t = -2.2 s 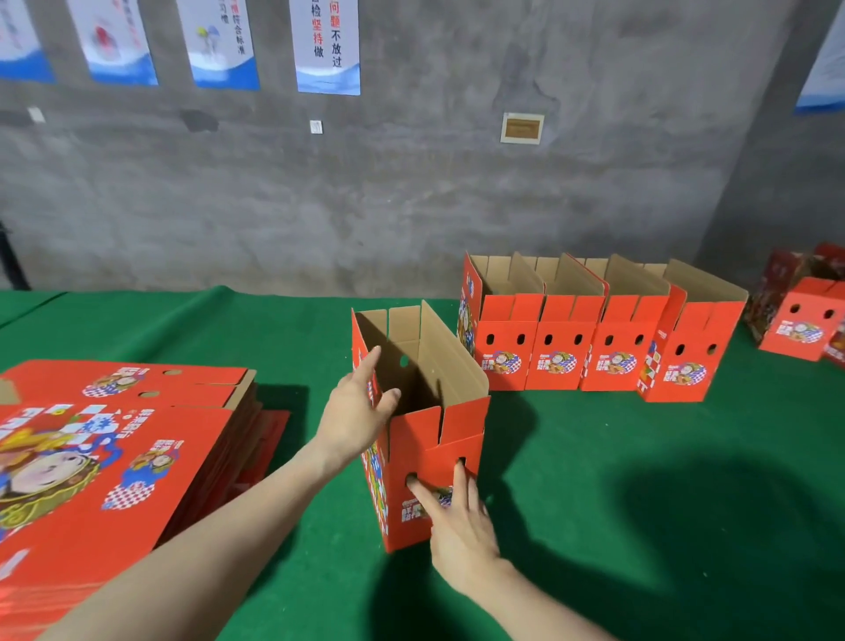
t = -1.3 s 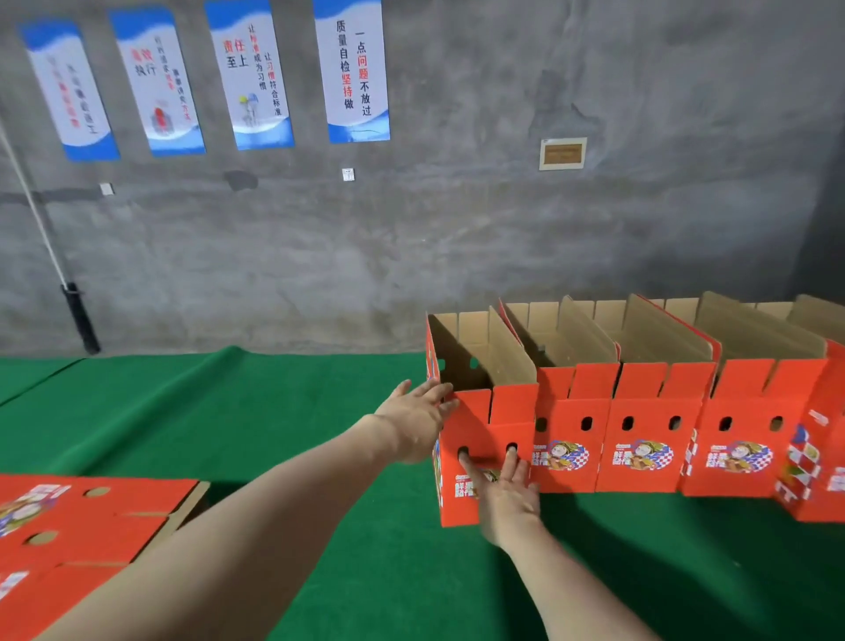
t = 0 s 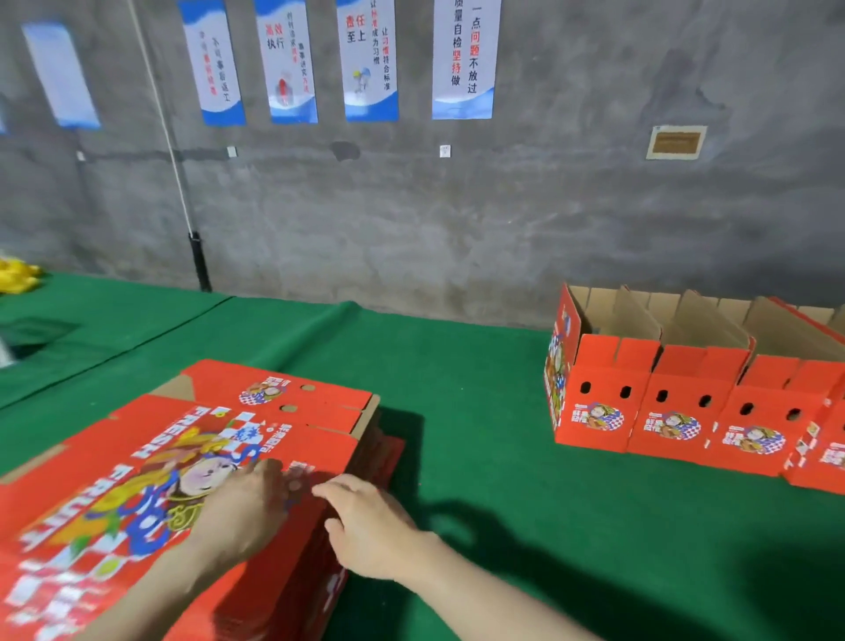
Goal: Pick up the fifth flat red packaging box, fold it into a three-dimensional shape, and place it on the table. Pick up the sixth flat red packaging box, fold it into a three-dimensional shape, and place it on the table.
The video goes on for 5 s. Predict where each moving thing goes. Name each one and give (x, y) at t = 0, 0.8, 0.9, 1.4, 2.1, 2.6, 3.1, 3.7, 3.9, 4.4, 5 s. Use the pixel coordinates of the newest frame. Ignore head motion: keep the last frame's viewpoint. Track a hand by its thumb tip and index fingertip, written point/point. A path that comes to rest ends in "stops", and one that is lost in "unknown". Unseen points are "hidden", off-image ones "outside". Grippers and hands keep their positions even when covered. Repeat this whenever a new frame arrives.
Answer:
red fruit packaging box: (185, 476) (248, 531) (270, 521) (456, 484) (583, 572) (562, 587) (634, 563) (595, 587) (587, 586) (578, 581) (585, 592)
left hand: (285, 482)/(282, 462) (289, 521)/(284, 507) (280, 515)/(276, 512) (334, 420)/(348, 436) (545, 531)/(604, 534) (531, 478)/(546, 493) (384, 320)/(463, 369) (476, 415)/(490, 438) (440, 422)/(467, 466) (421, 413)/(425, 428) (472, 464)/(476, 422)
right hand: (329, 512)/(316, 481) outside/(278, 551) (315, 624)/(302, 538) (575, 587)/(533, 506) (596, 435)/(595, 361) (641, 457)/(673, 456) (819, 447)/(831, 444) (724, 473)/(798, 521) (718, 481)/(779, 480) (749, 538)/(762, 482) (718, 552)/(755, 592)

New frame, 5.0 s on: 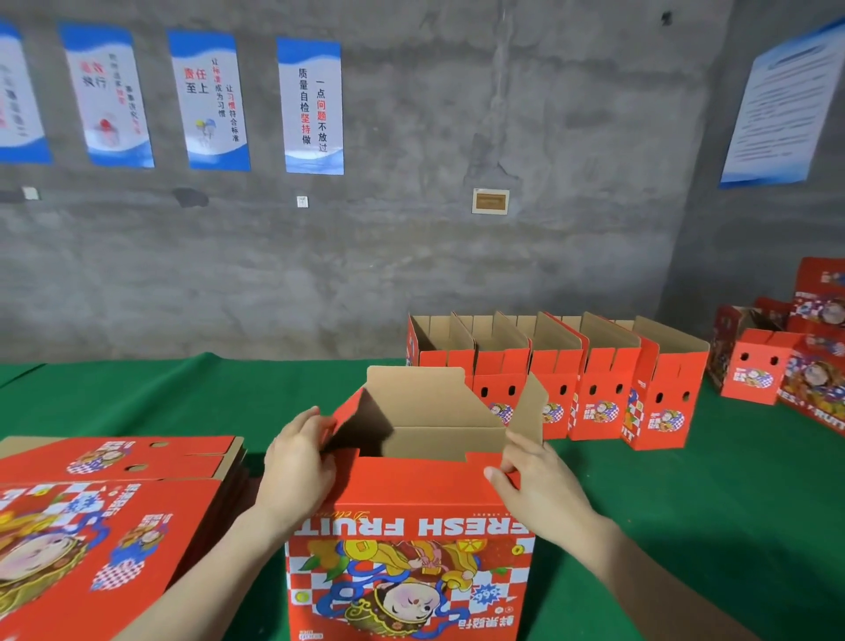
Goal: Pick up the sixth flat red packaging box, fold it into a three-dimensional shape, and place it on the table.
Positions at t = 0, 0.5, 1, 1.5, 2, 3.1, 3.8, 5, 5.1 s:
red fruit packaging box: (412, 522) (411, 525) (421, 531) (415, 545) (414, 551) (414, 552) (393, 478) (394, 490) (385, 484)
left hand: (326, 455)/(329, 423) (365, 444)/(371, 403) (365, 438)/(378, 402) (348, 432)/(343, 444) (376, 468)/(352, 446) (376, 450)/(350, 438) (330, 402)/(292, 419) (368, 429)/(362, 448) (352, 450)/(350, 455)
right hand: (485, 468)/(504, 485) (482, 463)/(477, 455) (486, 427)/(482, 410) (462, 434)/(459, 432) (461, 466)/(463, 415) (478, 441)/(460, 428) (496, 437)/(491, 478) (393, 589)/(367, 544) (398, 600)/(362, 544)

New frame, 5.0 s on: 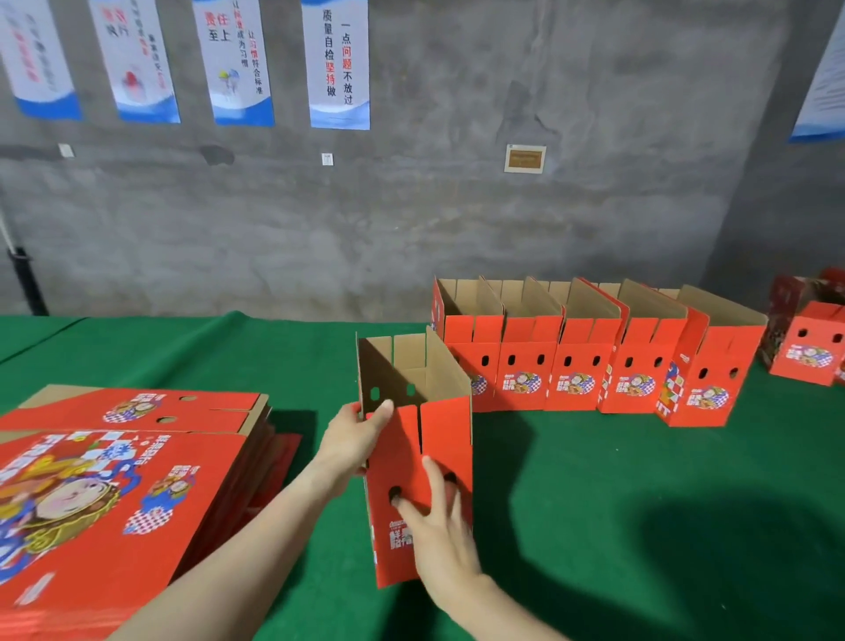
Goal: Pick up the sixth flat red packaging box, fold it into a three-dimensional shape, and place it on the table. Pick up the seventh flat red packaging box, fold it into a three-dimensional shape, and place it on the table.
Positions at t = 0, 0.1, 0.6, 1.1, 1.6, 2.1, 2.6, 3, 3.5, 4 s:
red fruit packaging box: (416, 456) (406, 448) (399, 381) (422, 338) (427, 335) (414, 326) stops
red fruit packaging box: (106, 482) (106, 482) (106, 482) (106, 482) (106, 482) (106, 482) (79, 519) (173, 517) (313, 406) (425, 428)
left hand: (391, 395)/(384, 413) (374, 415)/(372, 419) (358, 393)/(374, 353) (394, 351)/(405, 321) (398, 347)/(411, 318) (258, 387)/(253, 361) (66, 549)/(78, 518) (152, 527)/(165, 502) (24, 443)/(56, 404) (325, 338)/(313, 293)
right hand: (413, 553)/(388, 508) (417, 563)/(383, 507) (420, 466)/(385, 423) (441, 400)/(407, 371) (418, 393)/(411, 363) (303, 387)/(295, 375) (60, 631)/(113, 516) outside/(154, 545) (380, 444)/(363, 431) (534, 434)/(536, 430)

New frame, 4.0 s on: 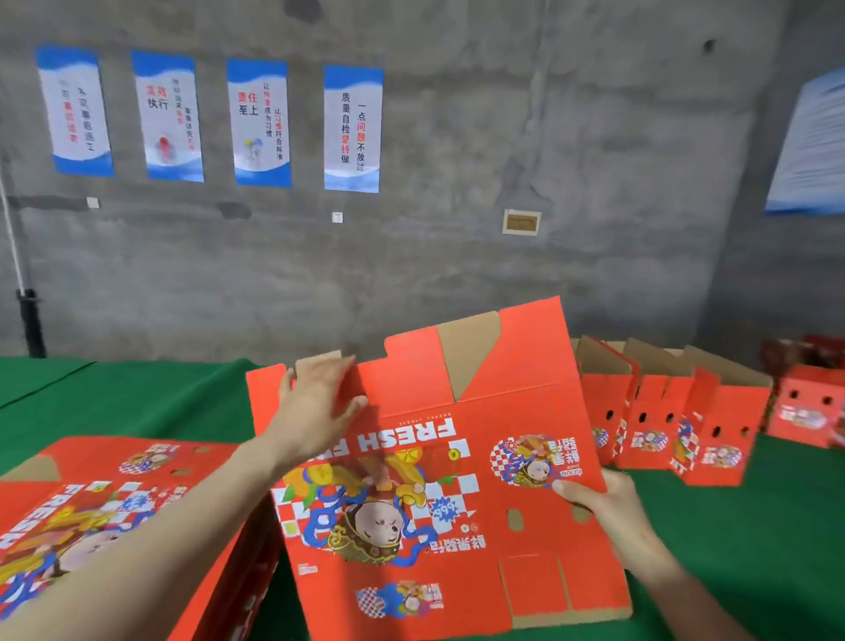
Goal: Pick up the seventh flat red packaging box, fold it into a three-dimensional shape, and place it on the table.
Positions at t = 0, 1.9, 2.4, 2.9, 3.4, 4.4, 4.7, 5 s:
red fruit packaging box: (436, 482) (492, 541) (471, 545) (469, 541) (467, 553) (463, 571) (463, 575) (459, 582)
left hand: (361, 391)/(351, 349) (396, 402)/(395, 476) (403, 481)/(375, 449) (404, 487)/(409, 460) (419, 470)/(426, 397) (452, 502)/(424, 448) (453, 494)/(424, 438) (448, 480)/(411, 434)
right hand: (552, 489)/(555, 485) (589, 457)/(601, 493) (569, 497)/(601, 464) (565, 499)/(568, 438) (566, 482)/(552, 476) (532, 513)/(523, 448) (529, 505)/(518, 444) (535, 461)/(540, 436)

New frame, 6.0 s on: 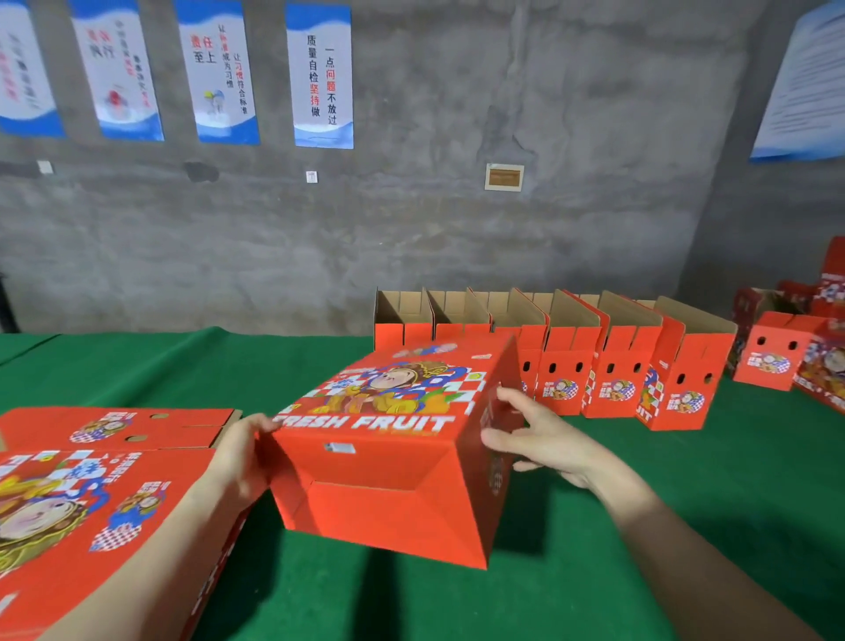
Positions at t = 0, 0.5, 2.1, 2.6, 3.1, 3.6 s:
red fruit packaging box: (396, 443) (412, 430) (323, 341) (352, 329) (341, 323) (313, 290)
red fruit packaging box: (86, 502) (86, 502) (86, 502) (86, 502) (86, 502) (53, 530)
left hand: (279, 432)/(288, 427) (382, 430)/(396, 440) (309, 369)/(323, 358) (326, 351)/(333, 321) (306, 363)/(317, 336) (101, 458)/(97, 451)
right hand: (474, 433)/(482, 391) (427, 490)/(423, 458) (354, 443)/(341, 404) (359, 407)/(347, 368) (333, 392)/(331, 364) (124, 516)/(124, 478)

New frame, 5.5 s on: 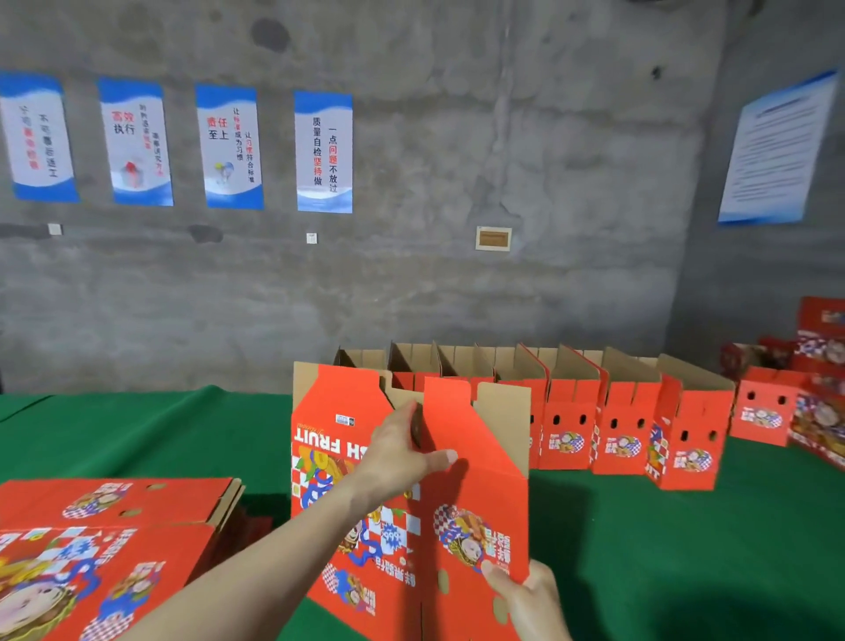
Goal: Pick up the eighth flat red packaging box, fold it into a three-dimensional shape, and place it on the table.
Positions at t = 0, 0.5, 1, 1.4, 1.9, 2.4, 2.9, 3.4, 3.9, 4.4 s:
red fruit packaging box: (416, 502) (368, 507) (402, 515) (435, 528) (430, 545) (428, 544) (428, 554) (421, 559) (423, 560) (426, 585)
left hand: (455, 452)/(443, 412) (356, 386)/(375, 439) (317, 368)/(342, 401) (322, 408)/(335, 460) (342, 496)/(335, 474) (330, 495)/(330, 488) (331, 491)/(342, 494) (379, 496)/(371, 474) (373, 484)/(394, 436) (370, 467)/(365, 482)

